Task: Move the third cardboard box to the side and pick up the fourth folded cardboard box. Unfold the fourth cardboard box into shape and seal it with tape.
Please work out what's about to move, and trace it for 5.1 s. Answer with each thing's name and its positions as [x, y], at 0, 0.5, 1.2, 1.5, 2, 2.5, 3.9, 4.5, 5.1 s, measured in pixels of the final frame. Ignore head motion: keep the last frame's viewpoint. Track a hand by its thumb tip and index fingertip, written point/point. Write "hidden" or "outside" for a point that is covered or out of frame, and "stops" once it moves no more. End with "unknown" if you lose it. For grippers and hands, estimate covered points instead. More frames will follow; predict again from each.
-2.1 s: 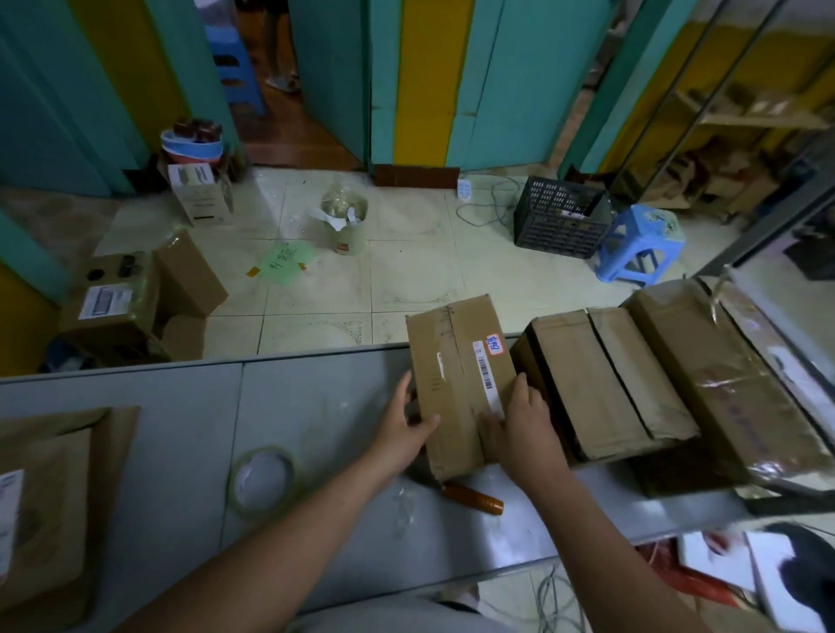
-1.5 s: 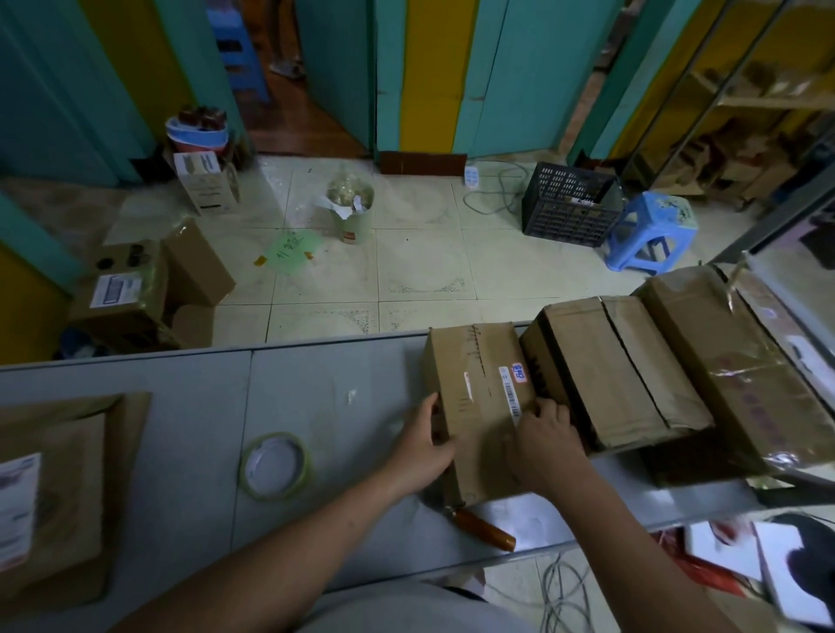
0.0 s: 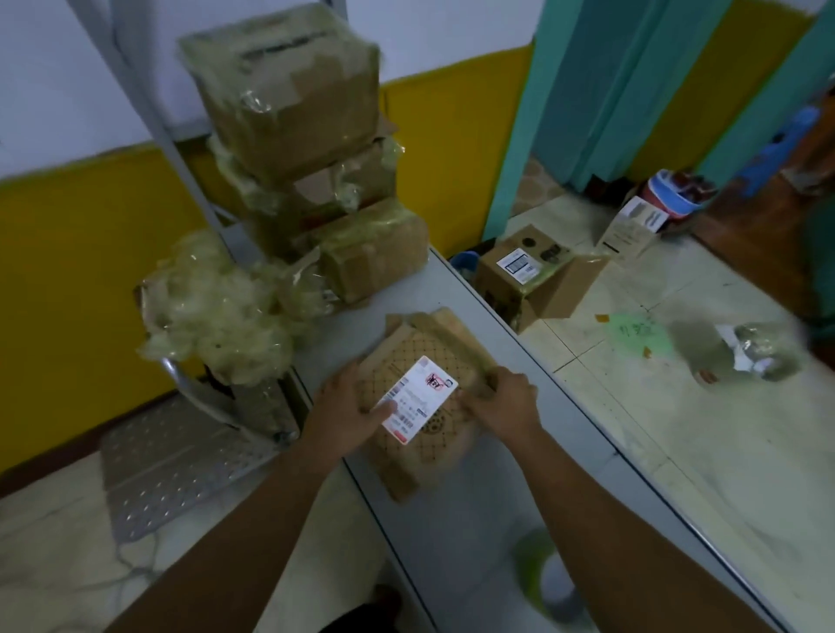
diamond-patterned cardboard box with shipping label: [420, 398] [526, 424] outside outside outside outside outside outside outside
left hand: [399, 403]/[362, 362] [443, 401]/[438, 388] outside/[782, 617] outside/[791, 613] [712, 552]/[721, 562] outside [732, 611]/[730, 534] [718, 603]/[752, 579] [760, 594]/[782, 562]
right hand: [456, 392]/[484, 383] [598, 451]/[627, 434] outside outside outside outside outside outside outside

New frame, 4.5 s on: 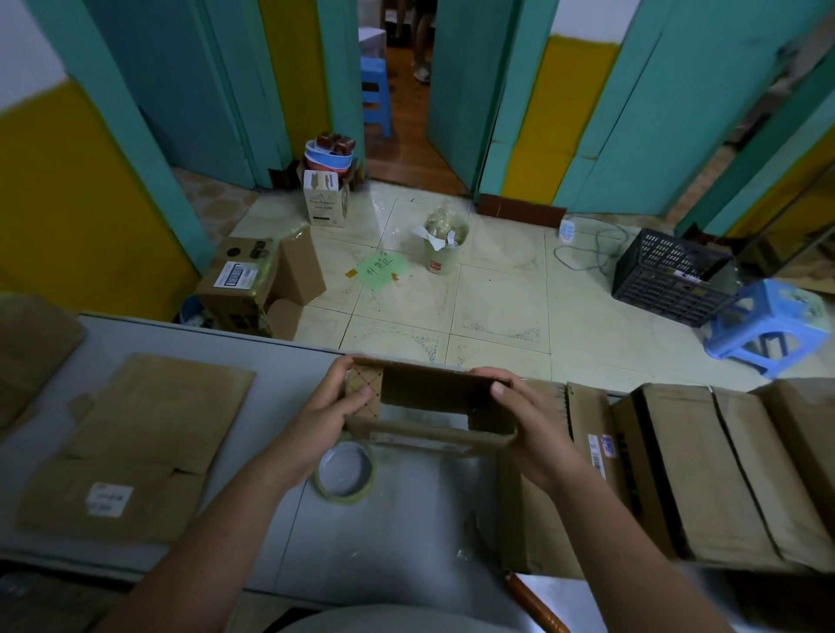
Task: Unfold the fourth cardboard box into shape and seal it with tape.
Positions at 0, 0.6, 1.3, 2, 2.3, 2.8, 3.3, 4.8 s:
diamond-patterned cardboard box with shipping label: [428, 409] [439, 391] [426, 394] [423, 405] [425, 405] [426, 403] [433, 391] [448, 393]
left hand: [366, 391]/[373, 362] [390, 367]/[387, 340] [377, 378]/[382, 350] [367, 373]/[383, 360] [375, 372]/[385, 369] [377, 383]/[382, 376] [422, 444]/[413, 366] [391, 363]/[425, 381]
right hand: [493, 382]/[474, 375] [500, 388]/[500, 369] [498, 387]/[470, 364] [478, 415]/[480, 373] [473, 409]/[475, 382] [482, 388]/[495, 362] [472, 375]/[478, 342] [474, 390]/[502, 364]

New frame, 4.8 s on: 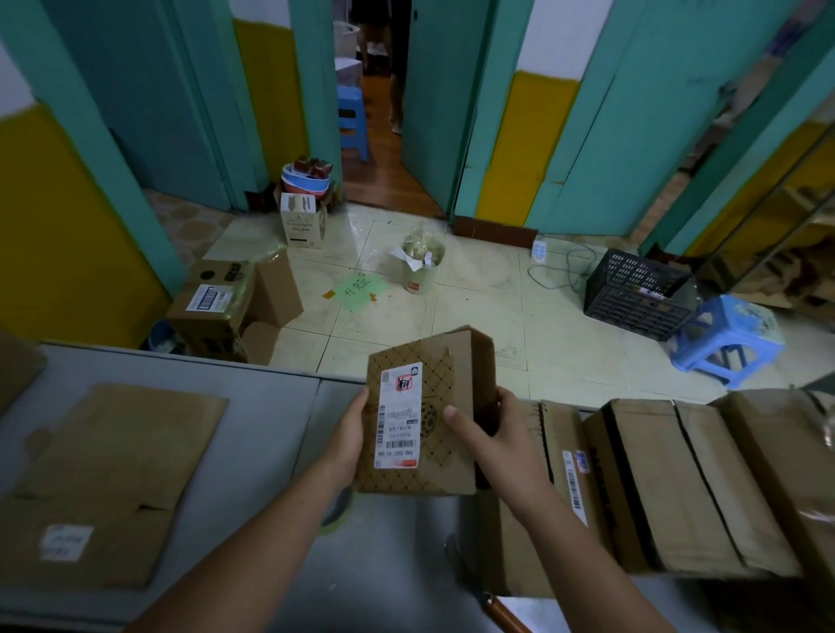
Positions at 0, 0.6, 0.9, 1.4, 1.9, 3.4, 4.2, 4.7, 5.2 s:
diamond-patterned cardboard box with shipping label: [424, 415] [436, 444] [424, 443] [427, 448] [426, 455] [426, 457] [465, 476] [475, 483] [474, 484]
left hand: [368, 387]/[402, 403] [408, 437]/[416, 444] [405, 369]/[407, 349] [405, 389]/[434, 367] [410, 394]/[433, 390] [432, 395]/[427, 366] [472, 419]/[470, 391] [482, 420]/[464, 383] [474, 421]/[459, 378]
right hand: [448, 412]/[475, 385] [417, 440]/[454, 408] [399, 444]/[448, 403] [423, 508]/[433, 414] [425, 469]/[443, 399] [429, 472]/[443, 418] [451, 488]/[476, 422] [487, 487]/[501, 427] [473, 452]/[500, 398]

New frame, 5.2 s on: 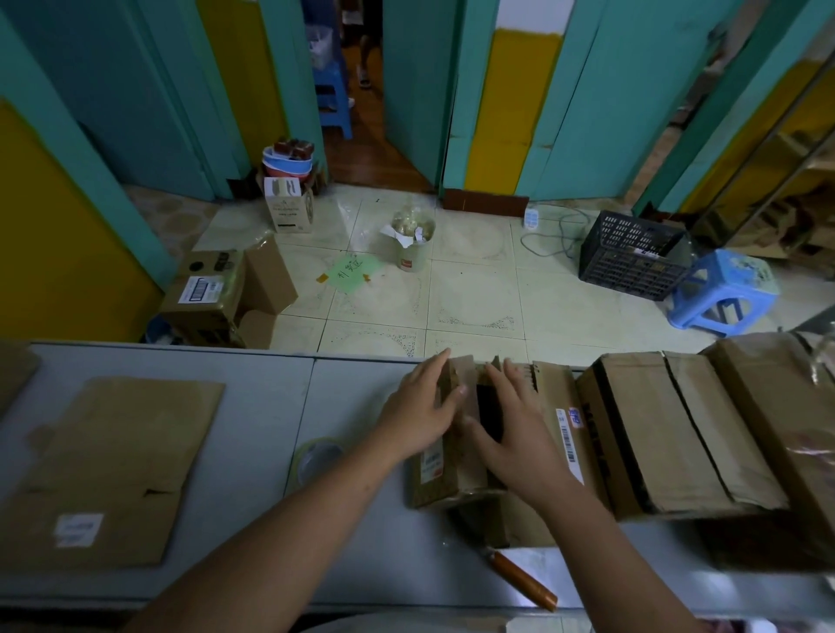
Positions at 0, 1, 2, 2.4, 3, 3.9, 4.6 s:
roll of yellowish clear tape: [317, 466] [307, 442] [330, 429] [328, 432] [340, 438] [293, 439] [319, 442]
left hand: [466, 385]/[449, 346] [338, 470]/[329, 468] [357, 458]/[351, 456] [356, 436]/[357, 437] [371, 432]/[369, 433] [342, 404]/[336, 426] [361, 407]/[336, 433]
right hand: [465, 414]/[489, 360] [345, 443]/[353, 386] [371, 410]/[359, 411] [383, 404]/[371, 408] [400, 400]/[389, 406] [393, 373]/[395, 377] [462, 358]/[462, 367]

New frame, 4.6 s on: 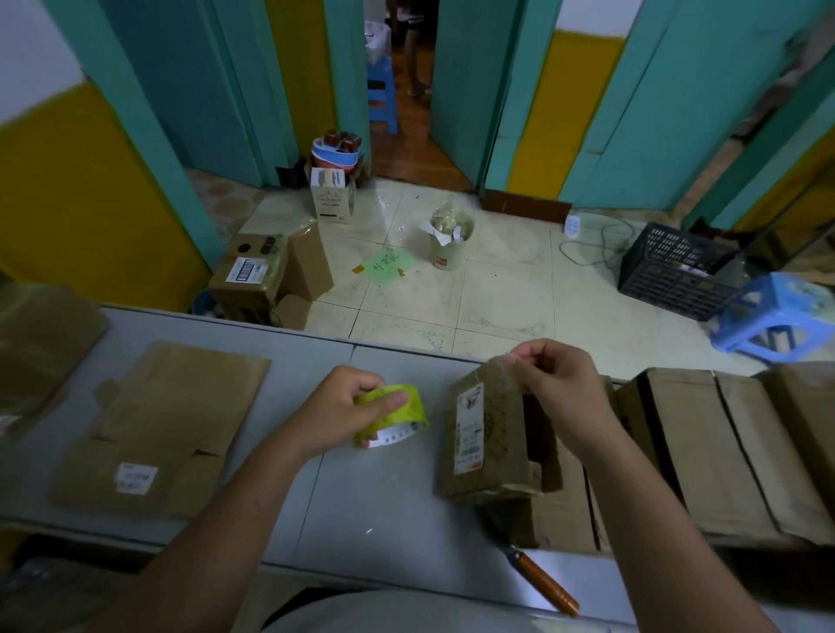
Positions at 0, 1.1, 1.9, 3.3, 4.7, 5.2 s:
diamond-patterned cardboard box with shipping label: [498, 433] [498, 433] [498, 433] [457, 409] [464, 421] [472, 424]
roll of yellowish clear tape: [390, 415] [406, 443] [406, 448] [384, 392] [402, 414] [413, 430]
left hand: [405, 394]/[380, 415] [423, 423]/[398, 444] [428, 487]/[413, 457] [397, 426]/[389, 388] [432, 456]/[404, 388] [448, 466]/[422, 392]
right hand: [509, 356]/[508, 365] [524, 354]/[526, 356] [494, 354]/[497, 357] [484, 326]/[484, 332] [508, 345]/[505, 350] [516, 367]/[513, 369]

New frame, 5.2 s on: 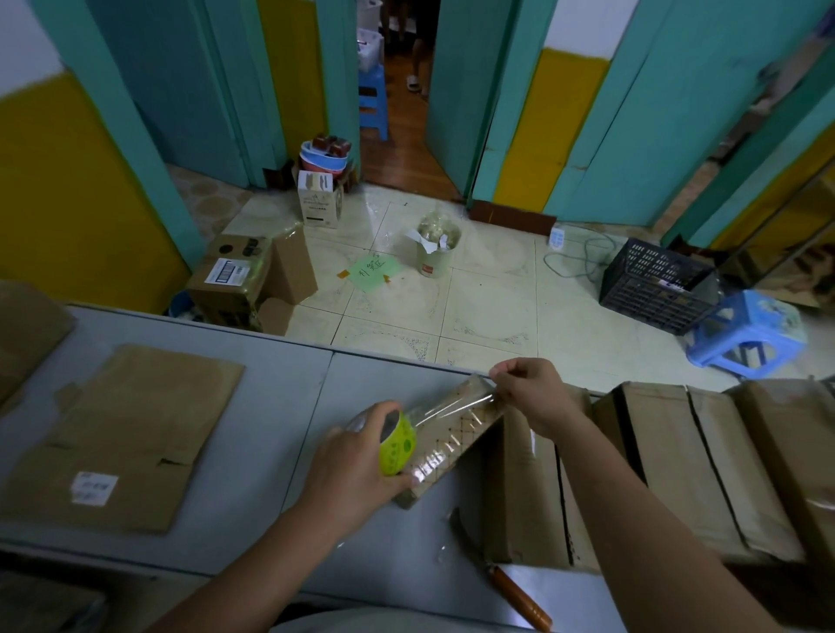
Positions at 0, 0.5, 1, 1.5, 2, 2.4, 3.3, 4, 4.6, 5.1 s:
diamond-patterned cardboard box with shipping label: [446, 437] [451, 438] [439, 441] [440, 441] [433, 446] [415, 434] [392, 444] [394, 448] [390, 445] [407, 424]
roll of yellowish clear tape: [389, 441] [393, 440] [401, 429] [374, 493] [350, 498] [323, 424] [275, 471] [281, 509] [278, 492] [306, 460]
left hand: [422, 479]/[399, 402] [429, 474]/[411, 398] [445, 460]/[422, 420] [403, 445]/[400, 448] [399, 450]/[374, 477] [365, 405]/[354, 431] [335, 446]/[312, 456] [345, 468]/[326, 482] [333, 462]/[314, 473] [341, 423]/[342, 440]
right hand: [495, 378]/[492, 381] [487, 383]/[488, 385] [474, 379]/[476, 380] [473, 380]/[472, 378] [471, 378]/[470, 379] [472, 377]/[470, 378] [458, 399]/[457, 397] [461, 402]/[459, 400] [458, 402]/[455, 400] [471, 382]/[467, 383]

